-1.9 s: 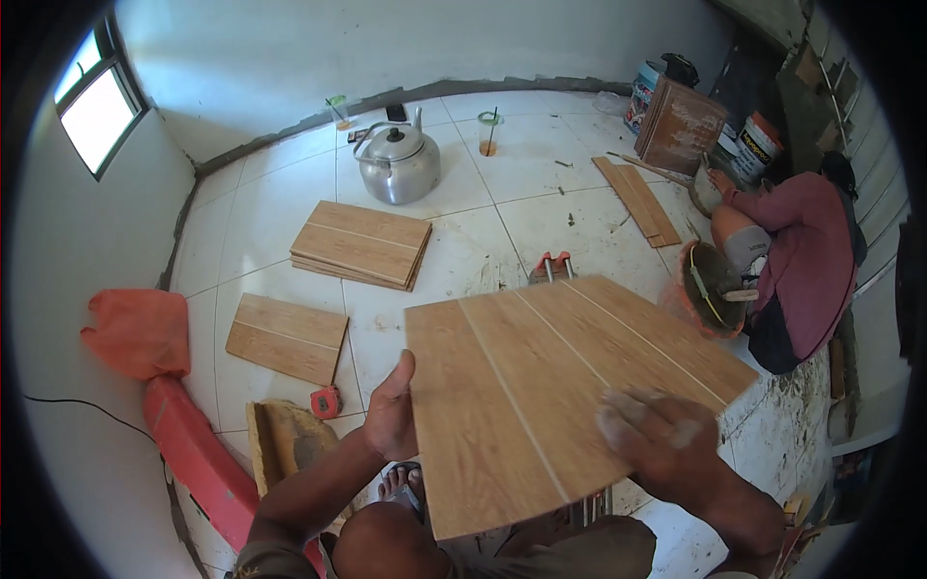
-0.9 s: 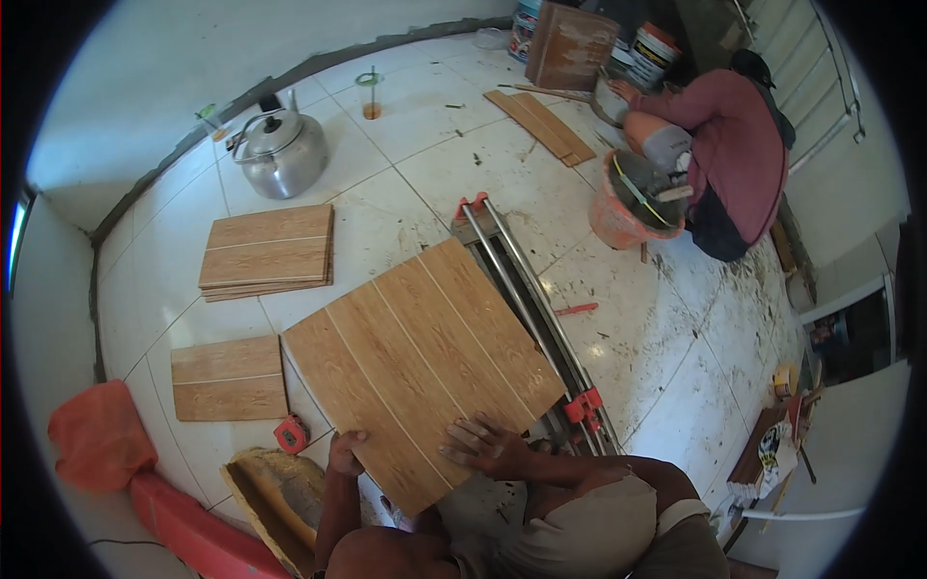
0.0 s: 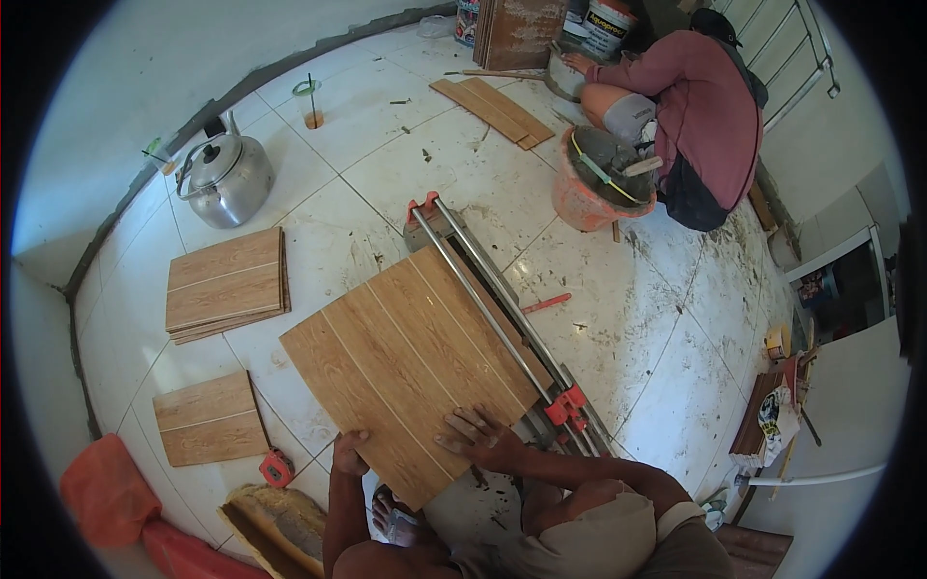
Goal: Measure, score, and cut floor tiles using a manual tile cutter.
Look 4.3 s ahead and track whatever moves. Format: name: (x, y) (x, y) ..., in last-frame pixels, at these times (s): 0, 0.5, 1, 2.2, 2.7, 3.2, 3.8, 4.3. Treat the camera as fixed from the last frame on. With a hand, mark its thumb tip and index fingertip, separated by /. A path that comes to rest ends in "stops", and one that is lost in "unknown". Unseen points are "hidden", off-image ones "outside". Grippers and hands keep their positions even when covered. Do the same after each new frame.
wood-pattern floor tile: (413, 369) (431, 360) (430, 360) (481, 314) stops
left hand: (364, 434)/(372, 405) (374, 416)/(386, 402) (355, 408)/(361, 398) (420, 352)/(410, 378) (425, 354)/(417, 371) stops
right hand: (467, 449)/(440, 439) (549, 340)/(558, 322) (572, 322)/(582, 303) (566, 297)/(578, 312) (561, 300)/(573, 309) stops

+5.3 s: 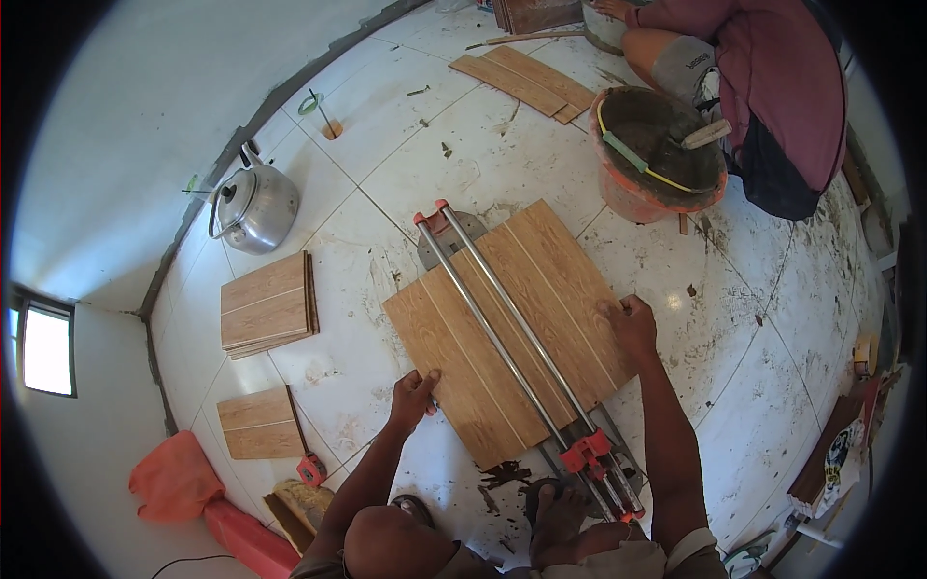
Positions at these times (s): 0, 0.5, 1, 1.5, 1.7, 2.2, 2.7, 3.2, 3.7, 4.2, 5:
tile cutter lever with red carriage: (587, 453) (587, 453) (587, 453) (587, 453) (587, 453) (587, 453) (585, 445) (566, 418) (570, 415) (579, 421) (437, 231)
left hand: (437, 371)/(435, 388) (437, 370)/(439, 385) (437, 369)/(438, 382) (433, 368)/(431, 384) (433, 366)/(431, 383) (443, 375)/(436, 382) (452, 375)/(440, 376) stops
right hand: (603, 306)/(617, 316) (603, 306)/(619, 314) (601, 300)/(619, 309) (596, 304)/(615, 313) (595, 300)/(613, 310) (660, 472)/(669, 476) (631, 519)/(637, 524) (623, 506)/(627, 504) (621, 508)/(629, 503) (623, 510)/(635, 509) (497, 306)/(518, 323)

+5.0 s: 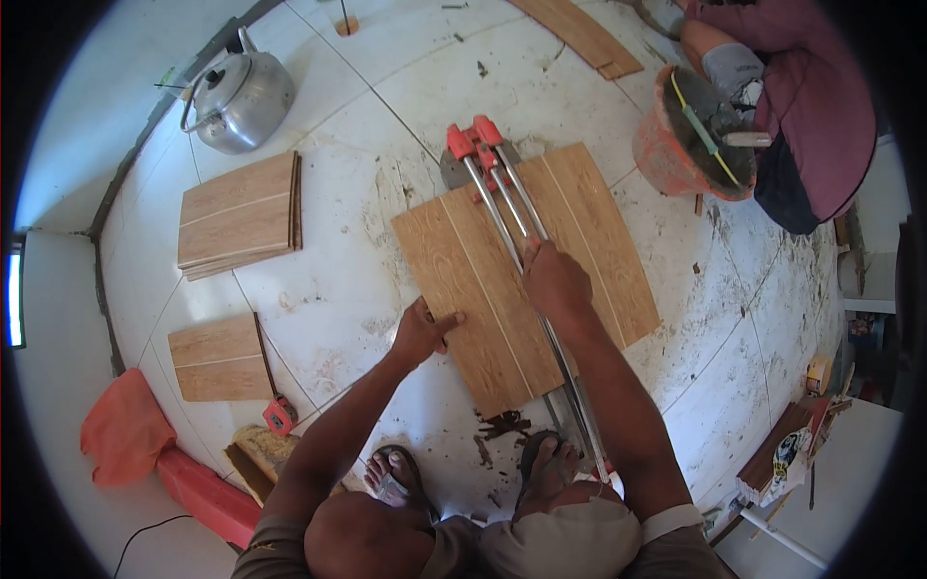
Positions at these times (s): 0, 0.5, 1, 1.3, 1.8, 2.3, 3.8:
wood-pattern floor tile: (521, 272) (525, 276) (521, 276) (531, 277) (410, 337) (230, 357) (222, 361)
wood-pattern half tile: hidden hidden hidden hidden (592, 251) (592, 251) (485, 176)
tile cutter lever with red carriage: (478, 148) (474, 142) (473, 144) (487, 152) (610, 439) (604, 431) (604, 431)
left hand: (465, 315)/(449, 308) (468, 308)/(455, 299) (471, 311)/(459, 298) (467, 302)/(460, 298) (359, 348)/(371, 349) (217, 387)/(224, 382) (307, 398)/(293, 406)
right hand: (532, 242)/(543, 264) (529, 246)/(554, 248) (546, 263)/(554, 265) (560, 257)/(579, 268) (615, 427)/(625, 432) (659, 344)/(657, 360) (619, 196)/(597, 198)

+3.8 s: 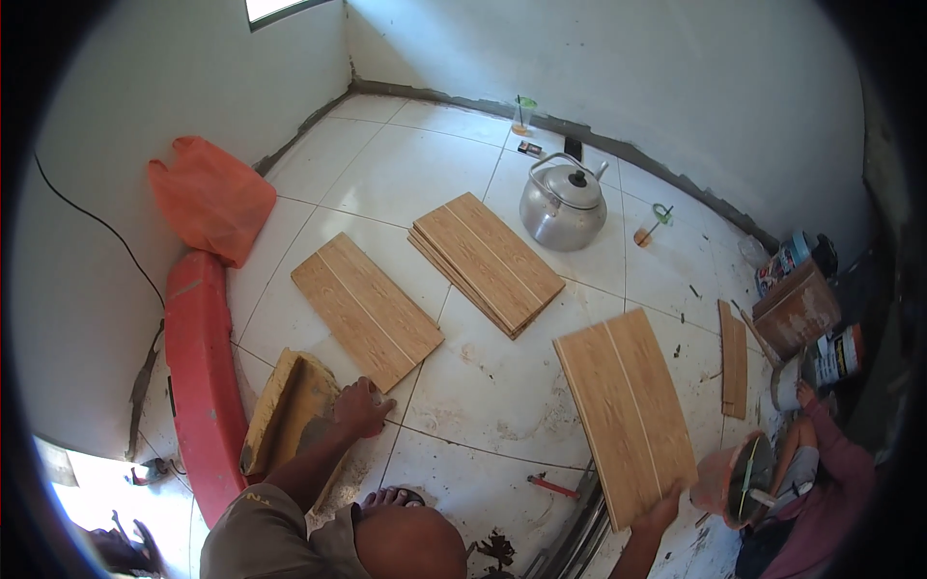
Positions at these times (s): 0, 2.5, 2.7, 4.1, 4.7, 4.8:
wood-pattern half tile: (627, 413) hidden hidden (483, 246) stops
wood-pattern floor tile: hidden hidden hidden hidden outside (640, 552)
left hand: (392, 406)/(369, 395) (587, 435)/(585, 427) (638, 409)/(643, 409) (623, 401)/(630, 381) (560, 494)/(589, 529) (537, 476)/(588, 501)

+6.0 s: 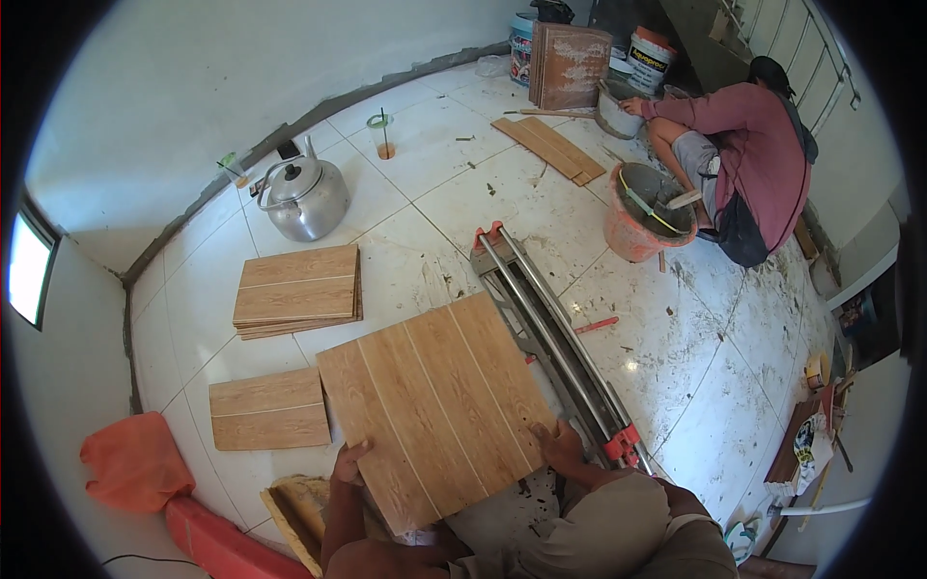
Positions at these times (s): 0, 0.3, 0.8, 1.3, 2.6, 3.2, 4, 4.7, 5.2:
wood-pattern floor tile: (435, 405) (457, 381) (468, 373) (481, 370) (538, 338) stops
left hand: (369, 440)/(373, 421) (383, 391)/(394, 385) (387, 376)/(400, 379) (396, 370)/(405, 377) (479, 367)/(474, 378) (480, 367)/(476, 377) stops
right hand: (532, 428)/(552, 438) (551, 411)/(562, 428) (552, 426)/(576, 410) (603, 379)/(604, 384) (618, 348)/(629, 361) (619, 349)/(631, 363) (619, 346)/(633, 362) stops

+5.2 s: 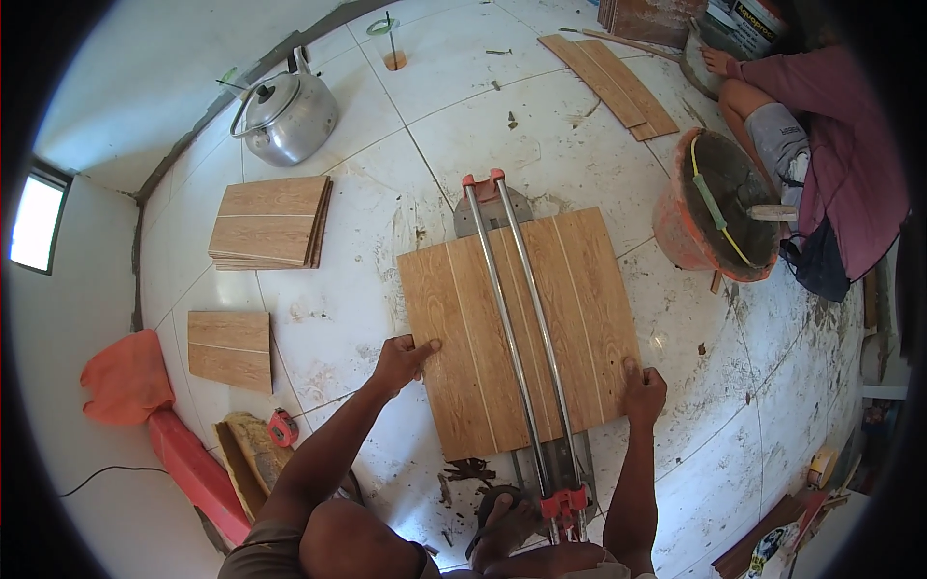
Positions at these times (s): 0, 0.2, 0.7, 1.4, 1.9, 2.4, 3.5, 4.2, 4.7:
left hand: (439, 343)/(433, 355) (435, 343)/(427, 356) (429, 334)/(425, 346) (432, 335)/(429, 345) (434, 334)/(430, 348) (434, 333)/(426, 350) (439, 334)/(430, 350) (429, 330)/(419, 346) (440, 428)/(436, 427)
right hand: (630, 361)/(638, 388) (625, 362)/(634, 390) (620, 355)/(628, 381) (620, 356)/(629, 384) (622, 356)/(630, 384) (624, 355)/(634, 387) (626, 357)/(634, 387) (621, 354)/(631, 378) (584, 553)/(580, 561)

